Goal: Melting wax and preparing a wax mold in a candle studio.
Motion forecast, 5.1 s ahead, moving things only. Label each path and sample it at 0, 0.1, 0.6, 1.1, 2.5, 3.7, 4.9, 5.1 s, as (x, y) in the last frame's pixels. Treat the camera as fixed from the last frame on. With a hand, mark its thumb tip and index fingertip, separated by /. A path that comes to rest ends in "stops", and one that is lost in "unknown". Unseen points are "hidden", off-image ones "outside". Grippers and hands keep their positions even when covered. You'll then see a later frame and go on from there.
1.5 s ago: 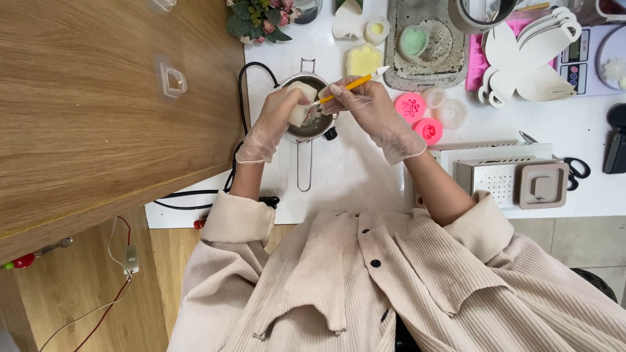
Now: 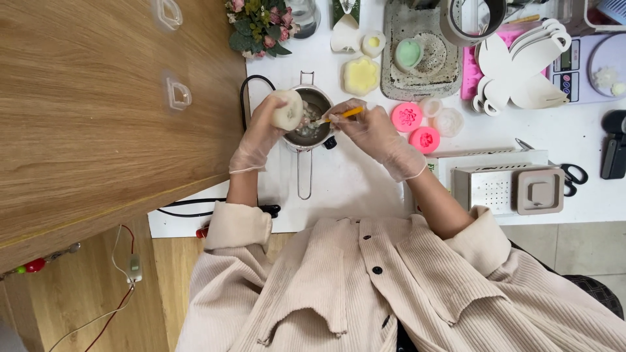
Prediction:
round cream wax block: (287, 110) (278, 114) (273, 167) (401, 221) (496, 233) hidden (366, 222) (366, 222)
orange-handled spatula tool with white tips: (339, 116) (343, 122) (357, 131) (479, 208) outside (421, 226) (324, 186) (320, 181)
left hand: (285, 101)/(297, 99) (269, 101)/(289, 98) (249, 149)/(293, 145) (387, 204)/(397, 218) (498, 228)/(473, 220) (364, 222)/(367, 200) (321, 197)/(319, 183) (318, 193)/(313, 175)
right hand: (334, 120)/(330, 117) (333, 129)/(327, 122) (355, 124)/(346, 129) (555, 223)/(476, 207) outside (461, 261)/(402, 193) (358, 141)/(309, 153) (347, 147)/(303, 157)

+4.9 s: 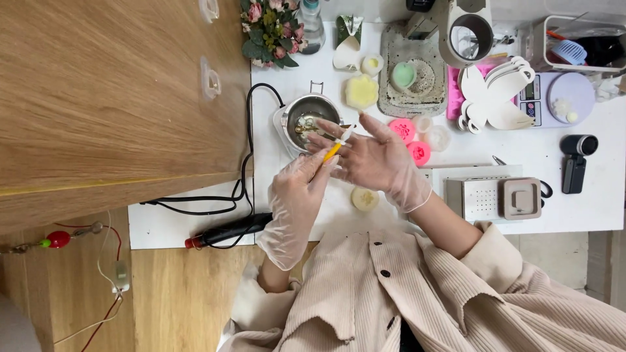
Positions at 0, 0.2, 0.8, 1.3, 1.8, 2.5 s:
orange-handled spatula tool with white tips: (333, 152) (328, 147) (325, 146) (320, 146) (318, 147) (322, 158)
left hand: (329, 162)/(328, 148) (325, 160)/(321, 142) (322, 159)/(321, 142) (319, 159)/(315, 144) (318, 159)/(314, 145) (320, 172)/(317, 155)
right hand: (365, 111)/(317, 123) (355, 115)/(311, 125) (351, 119)/(311, 125) (343, 115)/(302, 129) (341, 117)/(301, 131) (367, 115)/(313, 120)

